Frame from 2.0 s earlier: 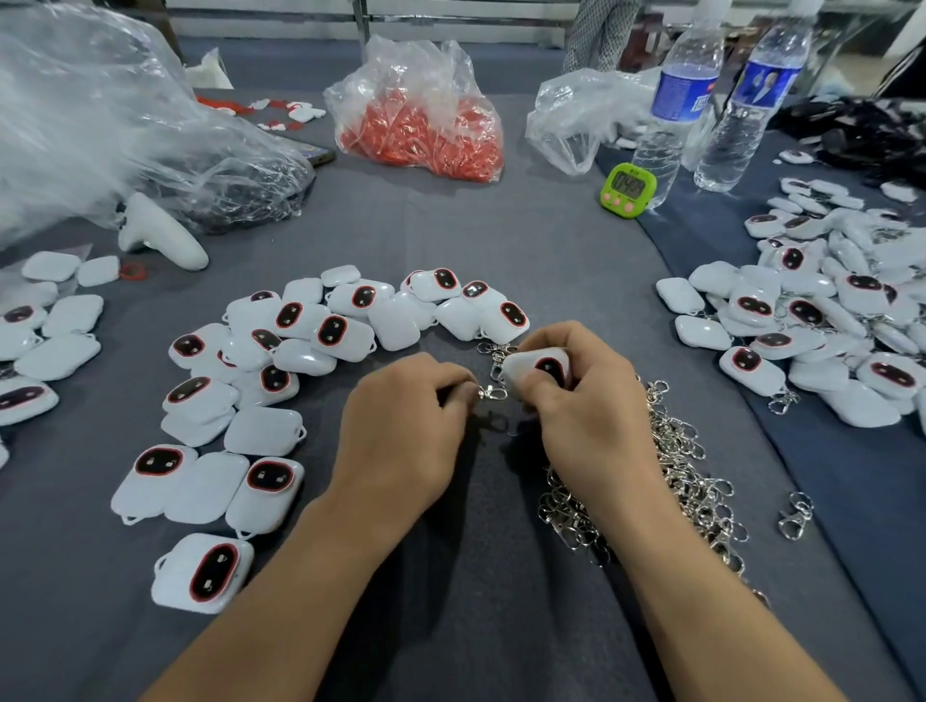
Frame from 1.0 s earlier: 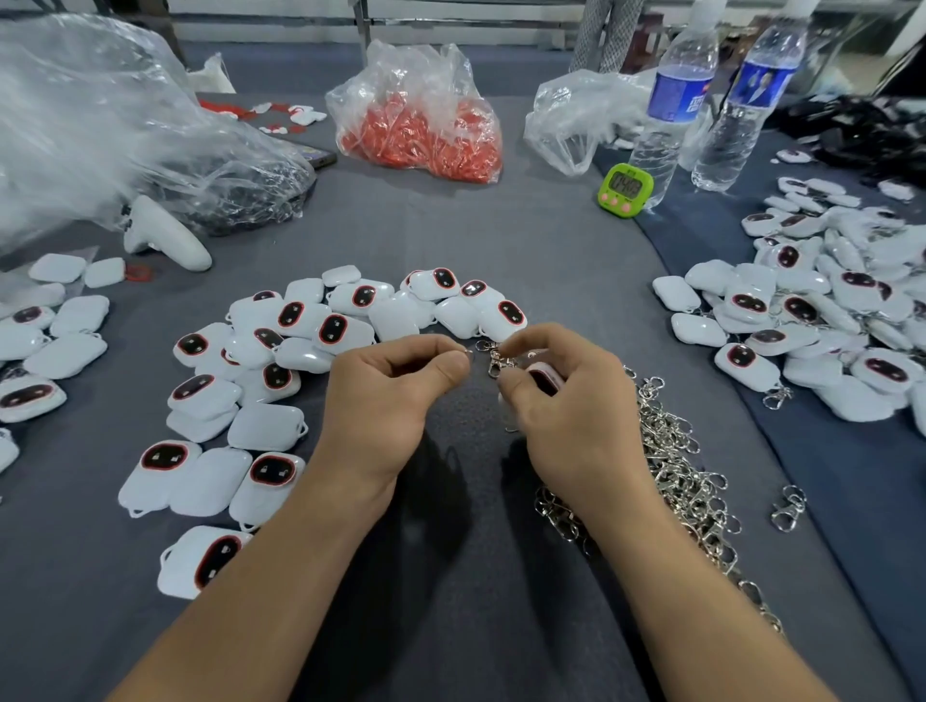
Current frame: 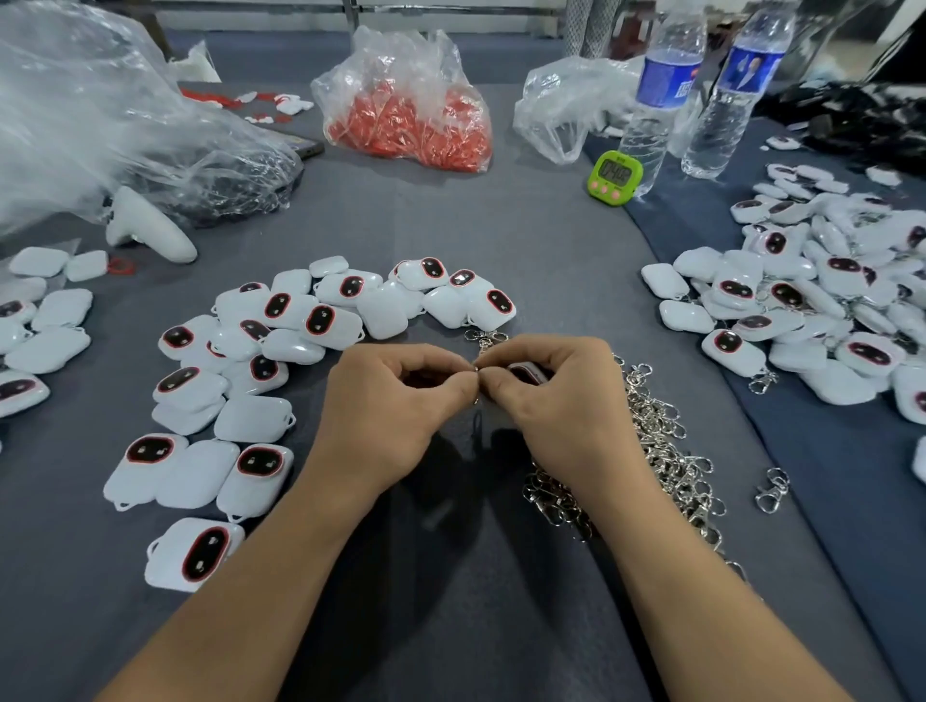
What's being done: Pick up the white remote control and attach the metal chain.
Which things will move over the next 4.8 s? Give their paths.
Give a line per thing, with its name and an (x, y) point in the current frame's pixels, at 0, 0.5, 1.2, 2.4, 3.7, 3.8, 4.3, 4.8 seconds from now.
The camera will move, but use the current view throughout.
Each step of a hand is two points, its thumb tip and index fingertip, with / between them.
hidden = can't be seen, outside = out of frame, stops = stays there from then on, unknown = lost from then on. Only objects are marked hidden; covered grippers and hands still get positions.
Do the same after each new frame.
white remote control: (527, 373) (526, 374) (530, 372) (506, 403) (489, 387) (495, 380) (500, 368) (505, 364)
metal chain clasp: (477, 391) (476, 394) (471, 379) (449, 373) (453, 397) (456, 382) (467, 393) (478, 383)
left hand: (472, 378)/(480, 374) (476, 393)/(475, 381) (465, 388)/(473, 374) (436, 365)/(447, 365) (457, 399)/(457, 397) (456, 383)/(461, 371) (469, 371)/(476, 374) (471, 373)/(479, 374)
right hand: (480, 371)/(473, 373) (478, 377)/(474, 379) (479, 370)/(475, 372) (475, 361)/(477, 367) (480, 397)/(474, 376) (492, 383)/(485, 363) (496, 367)/(484, 352) (502, 360)/(488, 344)

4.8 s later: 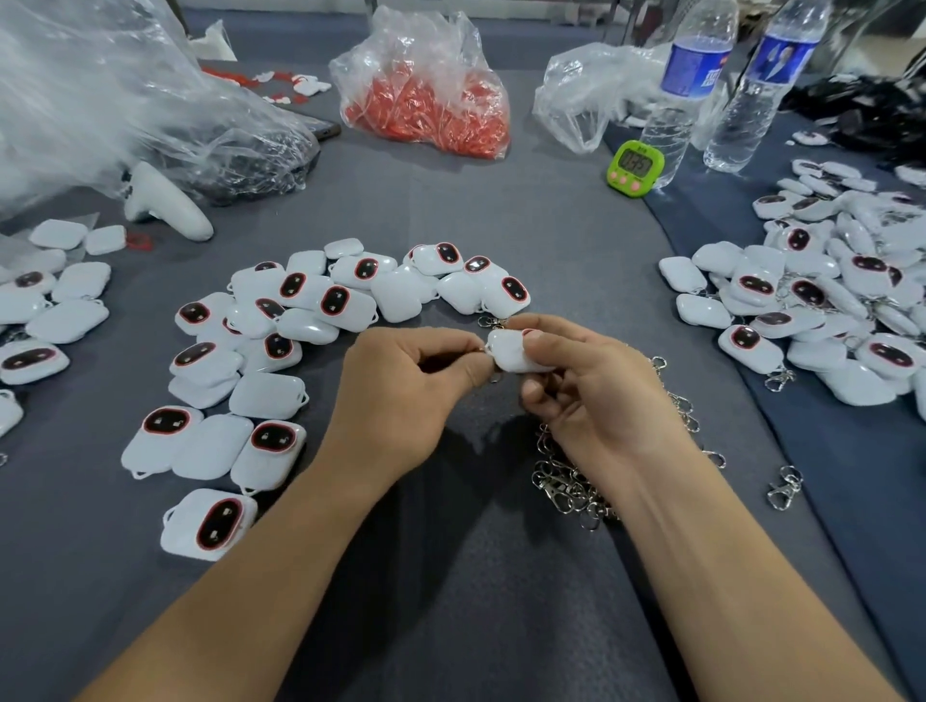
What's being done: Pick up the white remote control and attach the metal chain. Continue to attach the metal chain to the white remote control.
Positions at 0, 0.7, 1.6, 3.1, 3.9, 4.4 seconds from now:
white remote control: (518, 350) (520, 343) (533, 344) (750, 306) stops
white remote control: (347, 307) (347, 307) (347, 307) (357, 302) (556, 311) (550, 341)
left hand: (484, 358)/(491, 359) (486, 354)/(503, 365) (495, 353)/(504, 354) (386, 324)/(387, 304) (511, 399)/(505, 338) (467, 360)/(471, 317)
right hand: (515, 346)/(502, 330) (517, 339)/(511, 319) (533, 345)/(517, 320) (509, 381)/(494, 387) (550, 321)/(542, 316) (510, 366)/(504, 341)

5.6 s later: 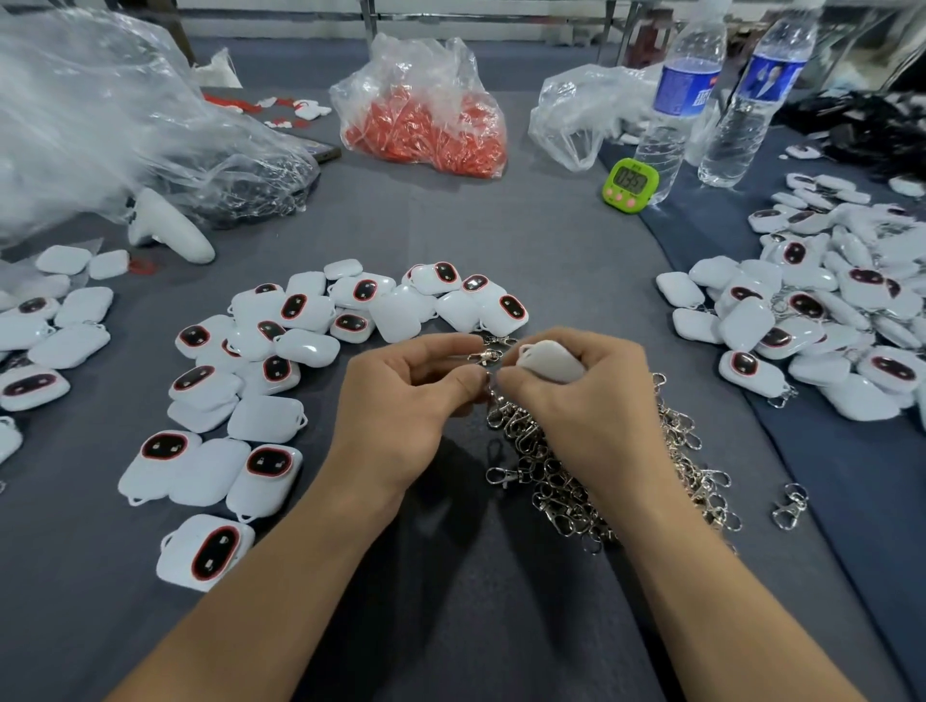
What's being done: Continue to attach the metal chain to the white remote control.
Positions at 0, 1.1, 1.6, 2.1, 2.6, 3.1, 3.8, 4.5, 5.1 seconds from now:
white remote control: (551, 363) (549, 368) (545, 367) (508, 376) (495, 387) (496, 394) (513, 372) (516, 360) (517, 357)
metal chain clasp: (488, 382) (499, 389) (479, 408) (460, 385) (459, 394) (459, 394) (482, 377) (482, 369) (477, 364)
left hand: (482, 373)/(484, 340) (494, 390)/(502, 376) (462, 385)/(473, 381) (464, 407)/(459, 395) (470, 412)/(471, 402) (467, 411)/(472, 403) (485, 383)/(494, 368) (489, 378)/(500, 371) (482, 369)/(492, 368)
right hand: (500, 372)/(504, 358) (509, 377)/(499, 376) (498, 380)/(498, 379) (511, 376)/(495, 357) (496, 385)/(488, 365) (508, 395)/(488, 379) (515, 371)/(504, 356) (519, 360)/(509, 339) (522, 355)/(512, 335)

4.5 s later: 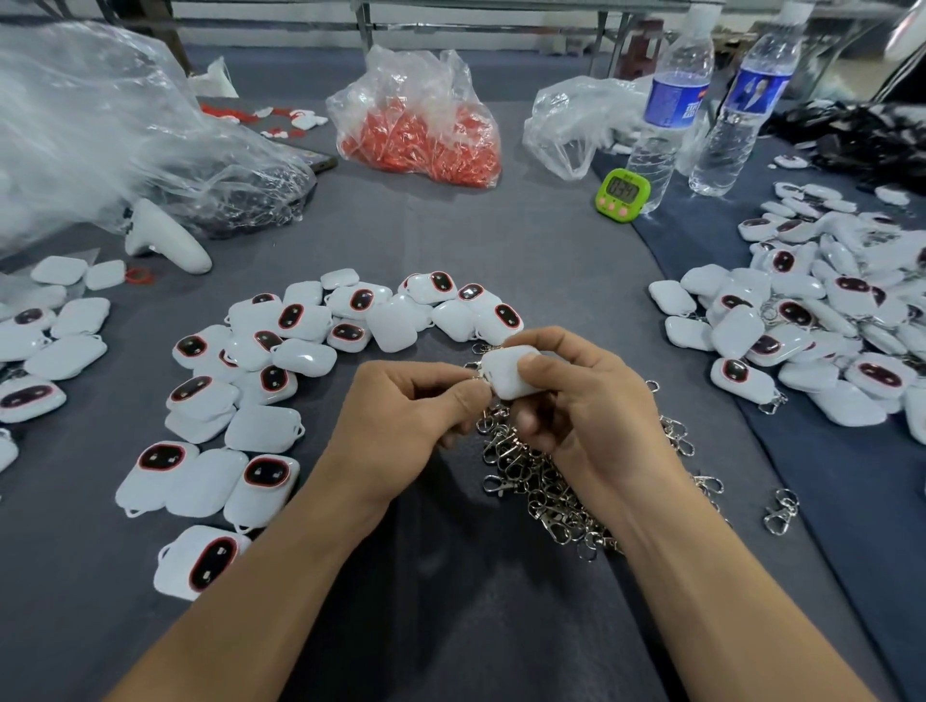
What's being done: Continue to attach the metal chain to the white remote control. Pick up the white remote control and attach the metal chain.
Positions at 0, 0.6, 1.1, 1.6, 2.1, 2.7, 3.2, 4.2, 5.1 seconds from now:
white remote control: (512, 371) (513, 368) (497, 381) (512, 369) (500, 376) (481, 383) (514, 365) hidden hidden
white remote control: (499, 321) (499, 321) (499, 321) (499, 321) (499, 321) (499, 321) (499, 321) (492, 336) (524, 370)
metal chain clasp: hidden hidden hidden hidden hidden hidden hidden (491, 430) (462, 392)
left hand: (486, 388)/(496, 381) (479, 378)/(489, 377) (474, 402)/(461, 416) (482, 373)/(503, 381) (478, 394)/(478, 413) (460, 409)/(443, 434) (477, 384)/(475, 368) (484, 419)/(496, 413) (451, 360)/(451, 344)
right hand: (516, 369)/(505, 349) (519, 365)/(508, 345) (503, 377)/(490, 364) (518, 365)/(506, 346) (508, 367)/(493, 353) (479, 377)/(467, 369) (522, 365)/(514, 348) (506, 359)/(487, 332) (467, 380)/(465, 364)

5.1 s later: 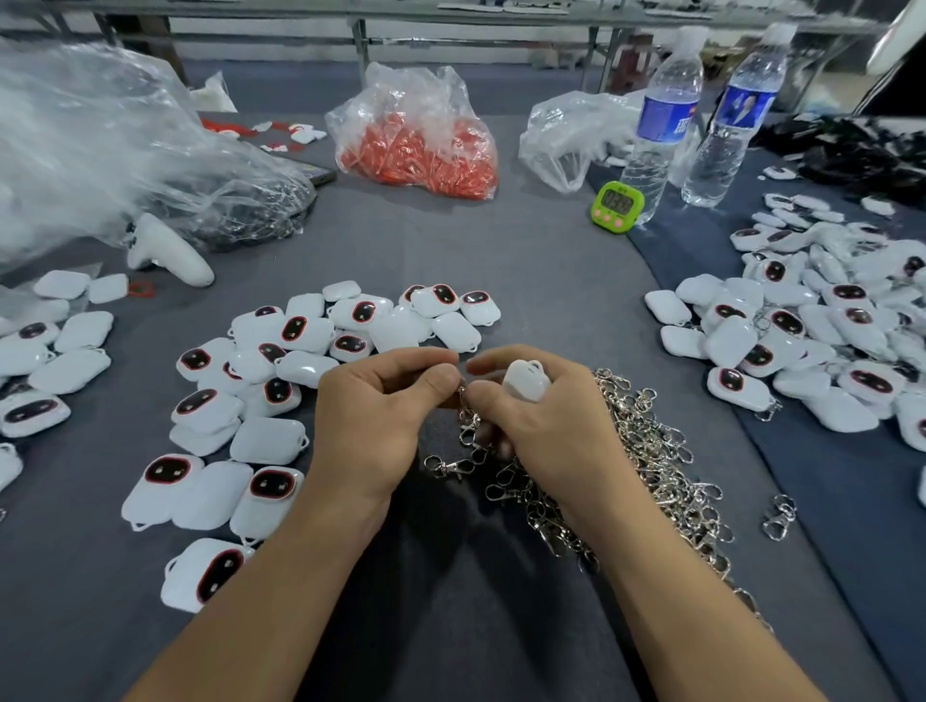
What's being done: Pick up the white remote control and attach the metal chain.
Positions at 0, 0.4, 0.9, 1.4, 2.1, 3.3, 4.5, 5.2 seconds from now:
white remote control: (525, 381) (525, 384) (546, 379) (537, 380) (526, 378) (488, 386) (504, 395) (509, 390)
metal chain clasp: (464, 402) (468, 390) (479, 399) (467, 400) (459, 389) (391, 382) (458, 417) (449, 414)
left hand: (453, 371)/(453, 355) (460, 376)/(460, 352) (475, 409)/(483, 371) (482, 400)/(490, 379) (458, 395)/(459, 380) (378, 359)/(381, 359) (449, 415)/(461, 406) (441, 406)/(452, 405)
right hand: (470, 390)/(467, 375) (461, 399)/(465, 398) (478, 388)/(487, 405) (475, 379)/(477, 401) (462, 394)/(459, 390) (453, 408)/(435, 406) (465, 401)/(457, 412) (462, 395)/(459, 405)

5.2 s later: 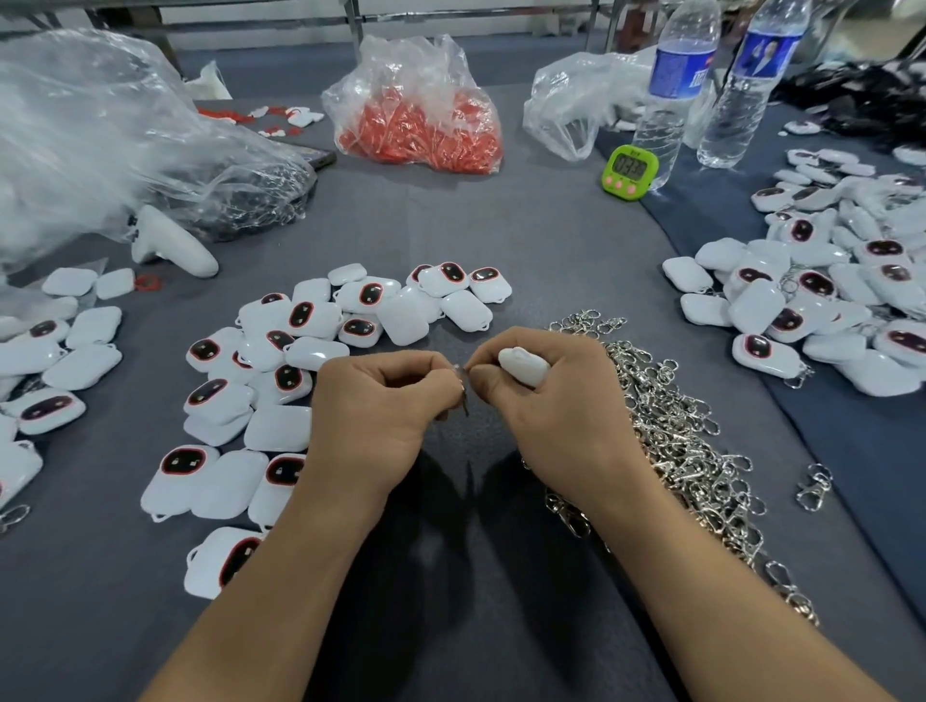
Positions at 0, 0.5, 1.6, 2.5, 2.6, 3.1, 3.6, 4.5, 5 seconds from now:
white remote control: (524, 366) (510, 405) (498, 389) (497, 389) (496, 384) (496, 393) (499, 388) (505, 394) (539, 425)
metal chain clasp: (463, 394) (467, 411) (471, 412) (471, 412) hidden hidden hidden (477, 413) (480, 366)
left hand: (454, 385)/(465, 384) (474, 405)/(460, 404) (470, 408)/(476, 406) (472, 411)/(477, 404) (472, 410)/(477, 401) (474, 411)/(474, 405) (475, 413)/(478, 407) (476, 418)/(483, 413) (477, 375)/(493, 363)
right hand: (475, 373)/(472, 384) (504, 416)/(475, 410) (507, 376)/(485, 370) (507, 372)/(486, 372) (504, 370)/(485, 367) (502, 380)/(479, 378) (508, 375)/(485, 374) (516, 382)/(488, 375) (477, 382)/(475, 376)

